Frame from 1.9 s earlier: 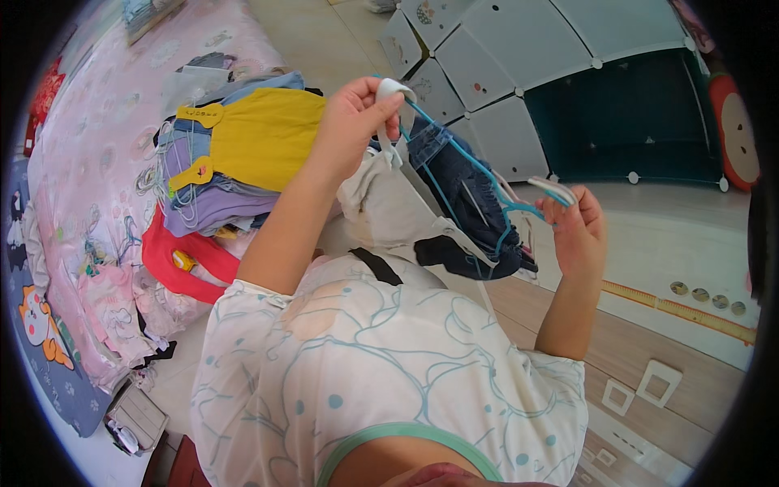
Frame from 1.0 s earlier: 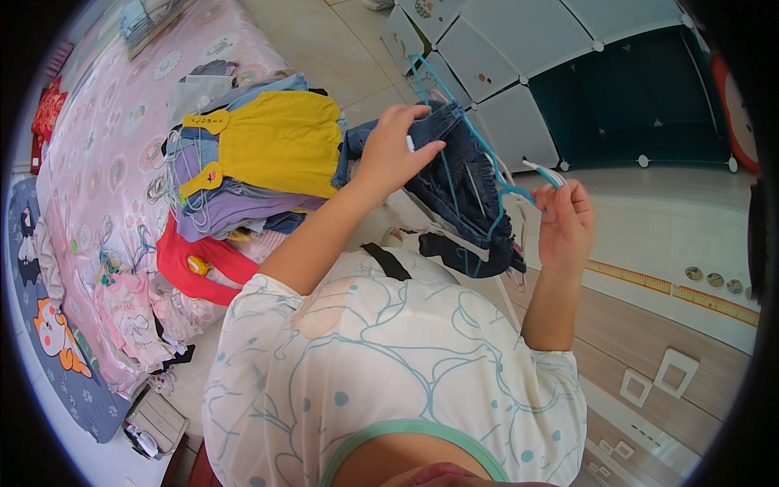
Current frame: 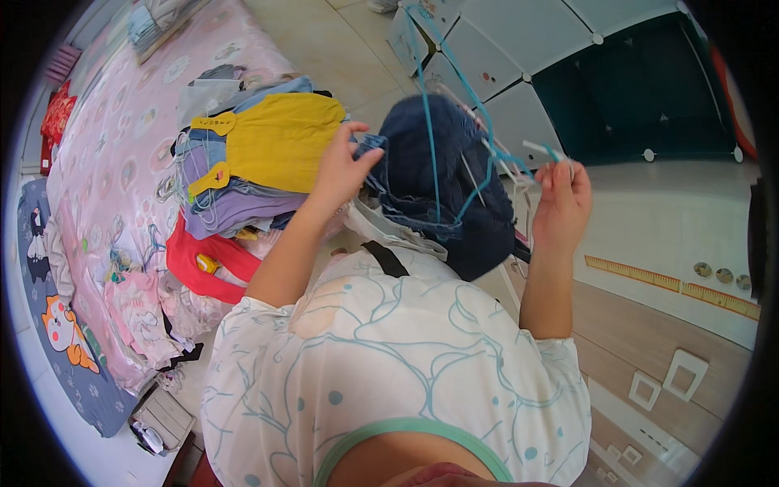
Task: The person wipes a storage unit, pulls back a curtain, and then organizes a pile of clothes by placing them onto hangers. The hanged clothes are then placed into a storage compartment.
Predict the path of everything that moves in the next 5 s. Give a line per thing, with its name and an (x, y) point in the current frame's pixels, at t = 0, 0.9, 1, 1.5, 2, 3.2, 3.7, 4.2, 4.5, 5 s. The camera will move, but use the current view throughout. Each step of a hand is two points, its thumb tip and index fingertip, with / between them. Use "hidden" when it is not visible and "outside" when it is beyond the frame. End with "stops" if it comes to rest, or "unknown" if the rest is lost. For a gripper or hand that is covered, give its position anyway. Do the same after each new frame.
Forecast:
bunch of dark denim clothes on hangers: (450, 183) (511, 182) (505, 195) (476, 183) (485, 181) (528, 201) (480, 177) (402, 150) (400, 164) (404, 139)
blue plastic hanger: (456, 134) (520, 149) (516, 150) (510, 154) (501, 145) (524, 195) (509, 174) (528, 234) (443, 227) (349, 198)
white overalls: (383, 229) (257, 206) (258, 207) (141, 222) (134, 172) (450, 179) (465, 198) (371, 161) (356, 182) (331, 216)
blue denim overalls: (371, 164) (267, 151) (270, 152) (280, 168) stops
left hand: (374, 150)/(362, 130) (177, 189)/(160, 144) (180, 221)/(176, 184) unknown
right hand: (567, 164)/(562, 170) (607, 181)/(600, 186) (603, 181)/(598, 186) (599, 195)/(594, 202) (604, 180)/(599, 185) (592, 189)/(586, 188) (560, 169)/(554, 172) (421, 182)/(427, 187) (448, 179)/(448, 177) (456, 169)/(453, 153)

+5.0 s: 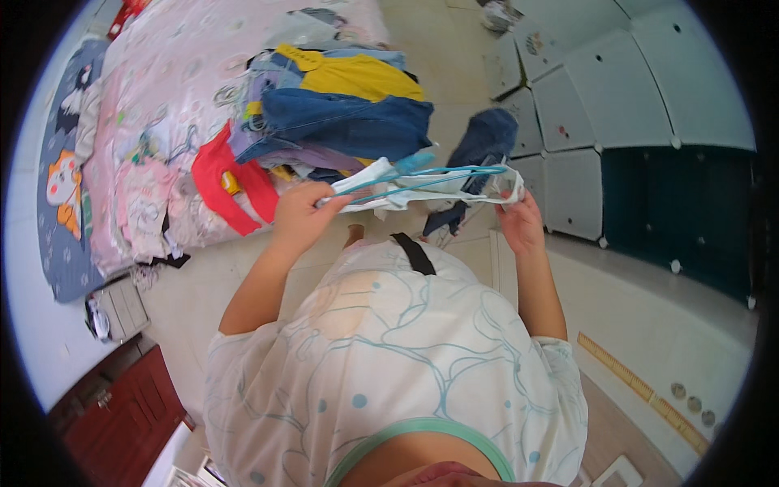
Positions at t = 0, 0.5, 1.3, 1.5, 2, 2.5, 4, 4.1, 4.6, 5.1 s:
bunch of dark denim clothes on hangers: (477, 152) (466, 166) (482, 209) (492, 190) (454, 159) (492, 160) (531, 173) (531, 180) (538, 178) (477, 124)
blue plastic hanger: (408, 180) (420, 190) (404, 146) (382, 216) (468, 209) (513, 200) (554, 204) (540, 208) (541, 195) (486, 150)
white overalls: (383, 189) (413, 197) (393, 173) (386, 190) (418, 220) (432, 204) (455, 199) (455, 197) (470, 192) hidden
blue denim overalls: (341, 124) (341, 124) (341, 124) (341, 124) (341, 124) (341, 125) (217, 172) stops
yellow pinafore dress on hanger: (355, 77) (355, 77) (355, 77) (355, 77) (355, 77) (355, 77) (349, 104) (354, 101) (378, 91) (427, 158)
left hand: (347, 201)/(334, 202) (364, 197)/(344, 197) (311, 156)/(292, 156) (324, 182)/(298, 164) (452, 191)/(421, 169) (297, 120)/(287, 126) (266, 108)/(253, 106) (266, 98)/(258, 98) (411, 147)/(414, 140) (491, 240)/(492, 229)
right hand: (511, 202)/(514, 186) (499, 202)/(500, 191) (542, 209)/(540, 217) (571, 193)/(565, 202) (499, 198)/(503, 188) (583, 225)/(583, 228) (632, 224)/(624, 214) (631, 220)/(620, 217) (613, 199)/(605, 194) (555, 170)/(551, 163)

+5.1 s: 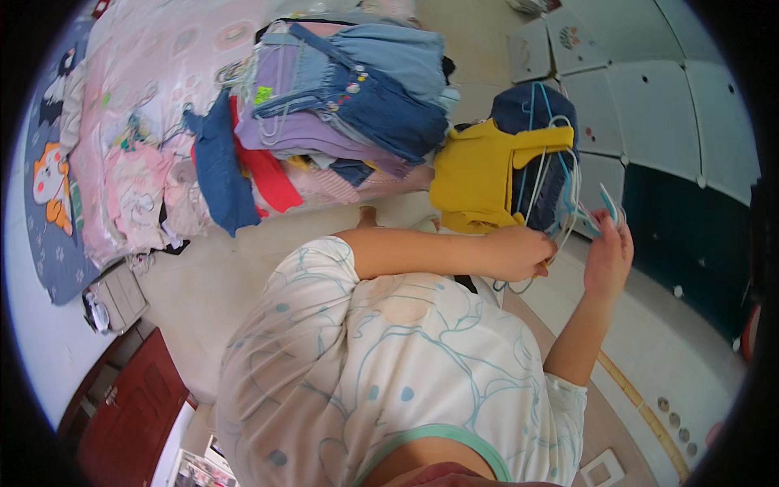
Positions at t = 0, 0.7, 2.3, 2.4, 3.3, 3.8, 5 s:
bunch of dark denim clothes on hangers: (542, 152) (538, 186) (582, 154) (586, 160) (620, 272) (618, 238) (628, 310)
blue plastic hanger: (548, 183) (550, 197) (566, 172) (569, 177) (623, 269) hidden (635, 304)
yellow pinafore dress on hanger: (481, 177) (478, 184) (558, 150) (563, 153) (594, 250) (612, 219) (600, 288)
dark denim pinafore dress on hanger: (377, 107) (373, 105) (552, 144) (558, 151) (632, 298) (646, 262) (598, 321)
light blue denim dress on white hanger: (392, 58) (392, 60) (475, 150) (481, 151) (554, 206) (556, 241) (514, 178)
left hand: (539, 275)/(540, 263) (265, 102)/(253, 104) (557, 233)/(569, 215) (562, 238)/(572, 221) (609, 187)/(605, 185) (596, 307)/(595, 304) (569, 221)/(565, 216)
right hand: (612, 222)/(609, 212) (613, 242)/(608, 244) (624, 254)/(616, 232) (622, 254)/(616, 234) (656, 325)/(650, 319) (645, 291)/(640, 284) (664, 377)/(659, 375)

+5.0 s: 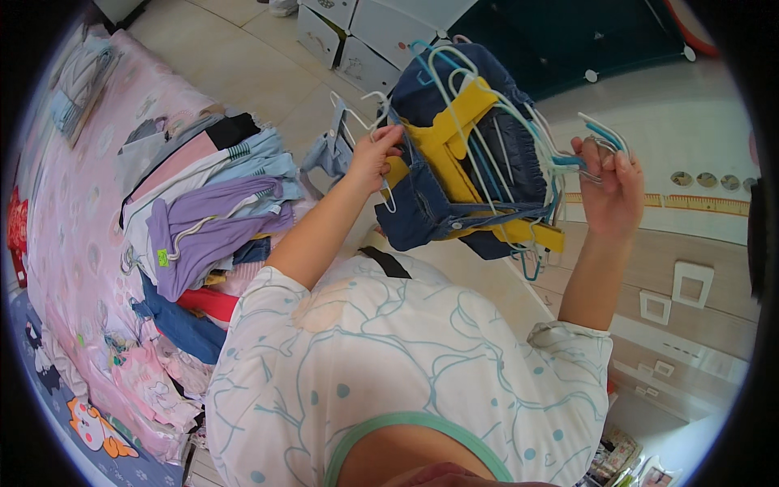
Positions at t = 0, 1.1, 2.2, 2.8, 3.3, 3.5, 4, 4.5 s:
bunch of dark denim clothes on hangers: (487, 146) (449, 145) (435, 142) (453, 156) (427, 149) (448, 136) (486, 84) (596, 82)
blue plastic hanger: (487, 134) (462, 146) (436, 139) (448, 136) (424, 136) (450, 121) (490, 79) (597, 76)
yellow pinafore dress on hanger: (450, 158) (438, 214) (410, 199) (404, 194) (401, 174) (388, 138) (477, 54) (594, 57)
dark denim pinafore dress on hanger: (416, 201) (391, 199) (395, 216) (351, 222) (362, 207) (391, 191) hidden hidden
light blue denim dress on white hanger: (329, 152) (337, 109) (352, 126) (300, 145) (314, 171) (325, 168) (389, 149) (526, 131)
left hand: (401, 133)/(399, 132) (394, 161)/(387, 134) (366, 179)/(363, 163) (274, 173)/(277, 168) (353, 142)/(358, 133) (331, 112)/(345, 106) (497, 132)/(499, 151) (577, 126)/(566, 117)
right hand: (621, 159)/(609, 164) (527, 152)/(514, 140) (514, 147)/(499, 144) (530, 135)/(514, 141) (492, 145)/(486, 148) (514, 125)/(507, 138) (536, 96)/(525, 93) (635, 100)/(624, 91)

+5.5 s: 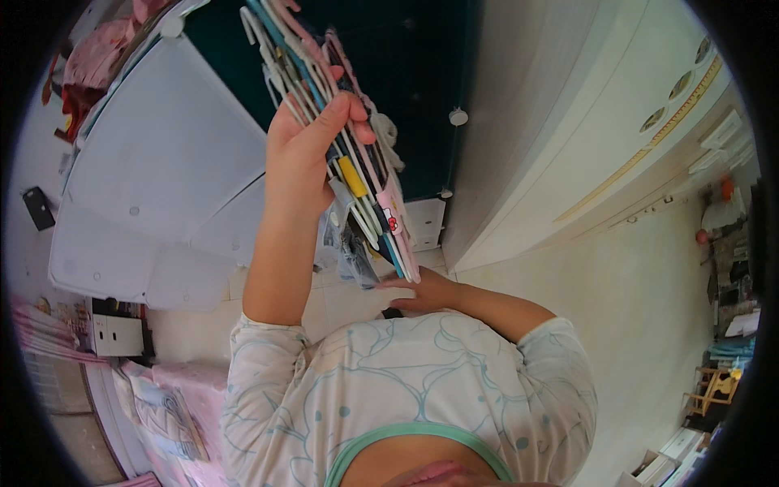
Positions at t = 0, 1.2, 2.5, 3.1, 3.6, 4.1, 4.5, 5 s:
bunch of dark denim clothes on hangers: (383, 207) (392, 104) (410, 79) (406, 105) (410, 118) (414, 100) (429, 97) (437, 92)
blue plastic hanger: (353, 170) (356, 62) hidden (370, 44) (371, 52) (397, 44) (417, 52) (417, 48)
white overalls: (387, 140) (394, 68) hidden hidden (412, 148) (407, 124) (409, 121) hidden
yellow pinafore dress on hanger: (352, 177) (363, 48) (380, 17) (375, 38) (373, 57) (387, 43) (415, 31) (423, 33)
light blue denim dress on white hanger: (343, 243) (355, 123) (383, 104) (369, 120) (372, 129) (374, 108) (387, 94) (404, 104)
left hand: (341, 96)/(340, 75) (378, 9)/(379, 6) outside outside outside outside outside outside
right hand: (395, 303)/(387, 283) outside outside outside outside outside outside (476, 165)/(465, 157)

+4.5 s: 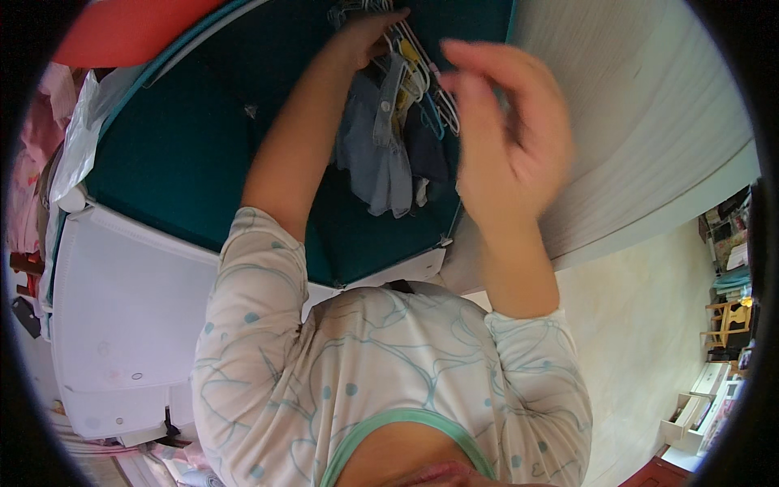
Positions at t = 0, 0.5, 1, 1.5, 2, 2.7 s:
yellow pinafore dress on hanger: (410, 73) (427, 78) (419, 85) stops
light blue denim dress on white hanger: (375, 146) (399, 157) (381, 152) stops
left hand: (405, 17)/(393, 24) (388, 22)/(371, 4) (386, 310)/(378, 297) (475, 441)/(467, 444) (550, 471)/(549, 469) outside
right hand: (486, 77)/(472, 53) (560, 304)/(554, 306) (514, 328)/(501, 326) (515, 389)/(502, 384) outside outside

